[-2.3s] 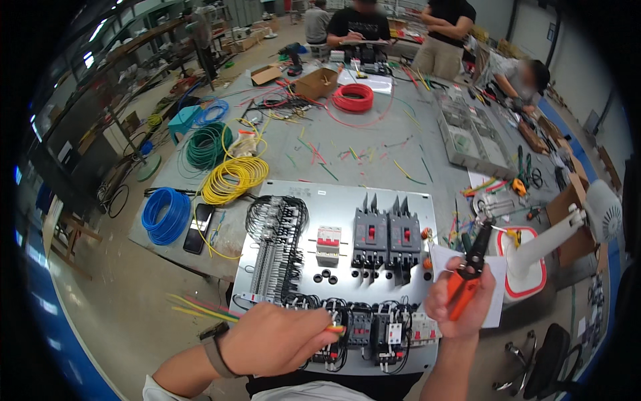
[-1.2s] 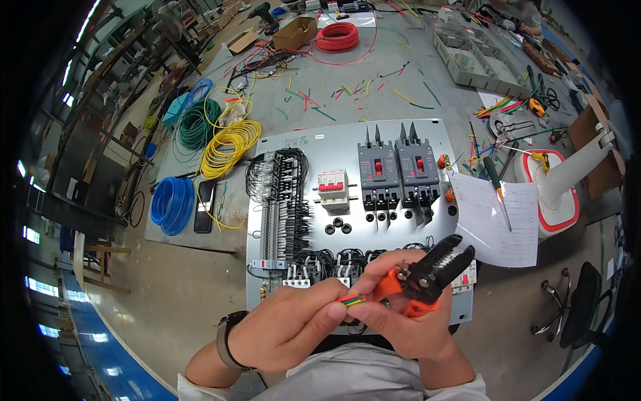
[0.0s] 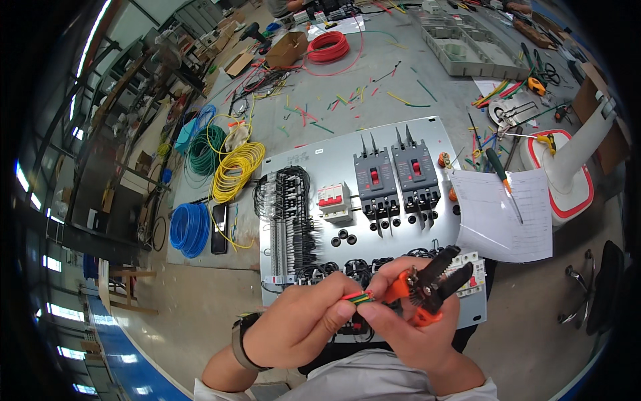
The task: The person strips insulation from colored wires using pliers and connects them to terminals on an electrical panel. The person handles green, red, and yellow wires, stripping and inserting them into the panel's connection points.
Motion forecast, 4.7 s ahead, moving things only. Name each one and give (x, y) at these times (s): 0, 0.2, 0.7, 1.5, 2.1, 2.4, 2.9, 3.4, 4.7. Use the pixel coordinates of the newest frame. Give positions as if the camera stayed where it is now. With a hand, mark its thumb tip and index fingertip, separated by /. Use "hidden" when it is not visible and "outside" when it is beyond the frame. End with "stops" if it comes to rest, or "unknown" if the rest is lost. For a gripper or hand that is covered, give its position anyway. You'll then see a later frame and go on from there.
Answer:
orange-handled wire stripper: (423, 290) (431, 290) (461, 250) (470, 247) (473, 245) (472, 239) (468, 237) (465, 241) (470, 232)
bunch of cut yellow wires: (356, 299) (365, 298) (310, 257) (328, 251) (325, 254) (310, 255) stops
bunch of cut green wires: (361, 299) (373, 296) (308, 260) (318, 248) (306, 256) (298, 257) (298, 257) (294, 258) (291, 262)
bunch of cut red wires: (352, 295) (359, 296) (312, 253) (333, 248) (327, 249) (322, 249) (320, 248) (315, 248) (301, 252)
left hand: (355, 306)/(356, 301) (364, 307)/(363, 296) (412, 263)/(405, 257) (421, 249)/(414, 241) (419, 249)/(414, 244) (420, 243)/(418, 246) (421, 242)/(418, 241) (418, 240)/(418, 241) (426, 241)/(418, 238)
right hand: (366, 310)/(382, 271) (373, 306)/(392, 270) (425, 261)/(439, 238) (435, 254)/(451, 232) (437, 250)/(454, 228) (437, 247)/(451, 224) (437, 248)/(448, 223) (434, 247)/(446, 223) (440, 238)/(447, 224)

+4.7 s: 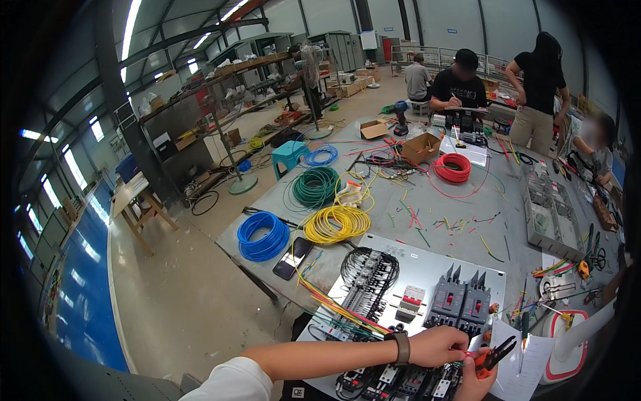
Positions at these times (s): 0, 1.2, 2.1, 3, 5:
orange-handled wire stripper: (490, 361) (487, 361) (494, 362) (495, 373) hidden
bunch of cut green wires: (356, 324) (374, 324) (375, 325) (371, 319) (447, 312)
bunch of cut red wires: (369, 321) (380, 322) (384, 324) (376, 324) (437, 314)
left hand: (462, 355)/(457, 352) (455, 356)/(451, 356) (456, 355)/(452, 355) (453, 359)/(450, 355) (551, 399)/(520, 390)
right hand: (468, 358)/(479, 350) (467, 361)/(474, 354) (474, 362)/(478, 359) (475, 372)/(479, 370) unknown

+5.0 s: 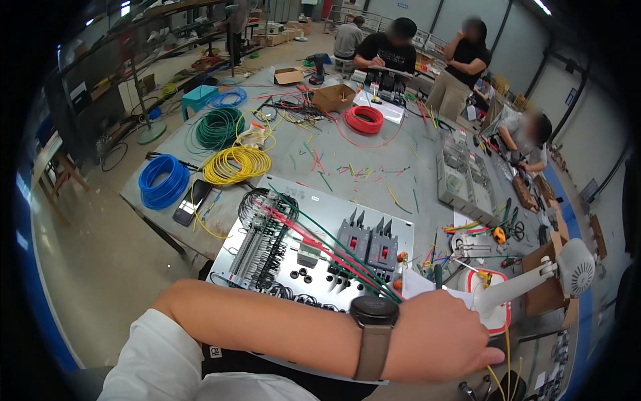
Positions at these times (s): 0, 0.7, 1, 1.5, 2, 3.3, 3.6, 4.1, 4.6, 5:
orange-handled wire stripper: hidden hidden (494, 379) (486, 340) (340, 336) (364, 345) (372, 350) (332, 350) (330, 350) (335, 352)
bunch of cut yellow wires: (501, 376) (480, 336) (447, 304) (333, 296) (297, 339) (312, 341) (305, 346) (299, 357) (299, 362) (305, 365)
bunch of cut green wires: (346, 253) (340, 222) (279, 222) (282, 231) stops
bunch of cut red wires: (335, 257) (347, 212) (292, 211) (296, 230) stops
left hand: (490, 356)/(447, 344) (360, 318)/(337, 298) (294, 287)/(275, 280) (287, 347)/(285, 338) (293, 347)/(289, 344) (304, 346)/(304, 346) (302, 338)/(304, 339) (301, 341)/(306, 339) (301, 345)/(307, 343) (305, 348)/(309, 347)
right hand: outside outside/(492, 400) (501, 376)/(497, 378) (481, 332)/(476, 326) (310, 340)/(309, 335) (322, 342)/(335, 333) (325, 351)/(340, 341) (337, 362)/(341, 327) stops

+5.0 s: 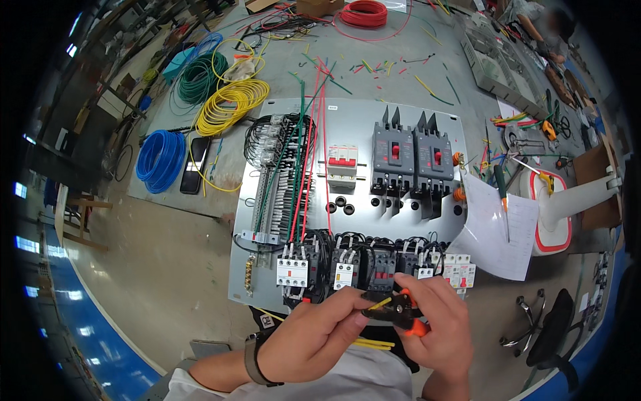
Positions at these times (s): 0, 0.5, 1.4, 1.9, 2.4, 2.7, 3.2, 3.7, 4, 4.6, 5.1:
orange-handled wire stripper: (400, 310) (419, 307) (469, 310) (446, 312) (417, 315) (418, 317) (422, 314) (441, 312) (425, 314) (417, 318) (417, 318)
bunch of cut yellow wires: (363, 342) (377, 344) (391, 310) (374, 314) (369, 317) stops
left hand: (360, 319)/(365, 315) (380, 321)/(384, 309) (393, 319)/(391, 313) (385, 319)/(395, 309) (378, 322)/(389, 312) (381, 325)/(395, 310) (386, 326)/(397, 315) (391, 322)/(395, 317) (388, 325)/(393, 318) stops
right hand: (406, 320)/(403, 279) (415, 305)/(417, 280) (407, 316)/(427, 296) (424, 318)/(440, 284) (421, 324)/(426, 281) (417, 325)/(425, 283) (421, 309)/(427, 284) (426, 317)/(438, 284) (418, 320)/(426, 287) (419, 324)/(422, 288) (415, 326)/(421, 290)

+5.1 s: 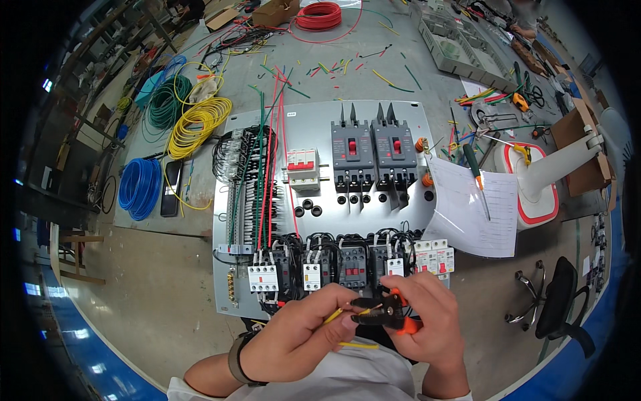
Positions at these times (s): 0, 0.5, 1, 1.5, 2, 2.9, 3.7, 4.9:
orange-handled wire stripper: (392, 311) (417, 307) (397, 307) (399, 300) (386, 307) (389, 307) (398, 293) (400, 262)
bunch of cut yellow wires: (335, 316) (340, 306) (332, 297) (330, 305) (326, 308) (334, 309) (345, 301) (112, 352)
left hand: (352, 324)/(359, 312) (353, 319)/(358, 313) (336, 303)/(354, 311) (335, 311)/(346, 316) (336, 315)/(349, 311) (344, 322)/(357, 310) (350, 314)/(363, 314) (128, 394)/(87, 366)
right hand: (393, 319)/(389, 282) (407, 310)/(411, 277) (396, 314)/(397, 276) (402, 307)/(400, 269) (397, 312)/(393, 272) (389, 316)/(387, 276) (395, 287)/(391, 267) (396, 260)/(403, 236)

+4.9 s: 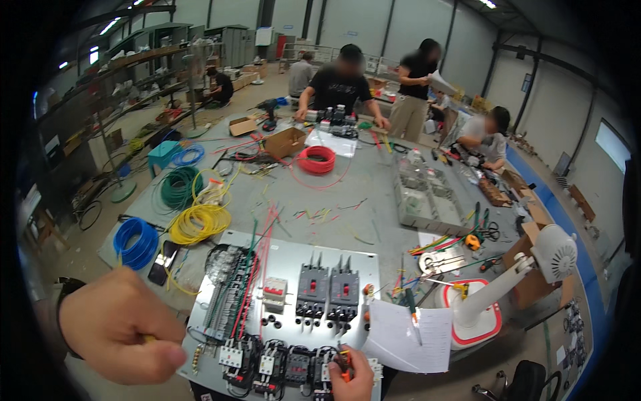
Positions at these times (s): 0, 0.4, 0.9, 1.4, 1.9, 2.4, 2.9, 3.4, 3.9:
orange-handled wire stripper: (345, 365) (356, 364) (363, 367) stops
bunch of cut yellow wires: (148, 339) (255, 291) (334, 308) (335, 301) stops
bunch of cut green wires: (243, 276) (243, 276) (243, 276) (243, 276) (243, 276) (243, 276) (261, 268) (259, 258) (210, 223)
left hand: (190, 355)/(144, 335) (296, 386)/(272, 362) (327, 397)/(323, 380) (329, 397)/(323, 382) (310, 357)/(311, 344) (256, 262)/(249, 260) (268, 257)/(261, 253) (264, 248)/(258, 245) (228, 202)/(229, 209)

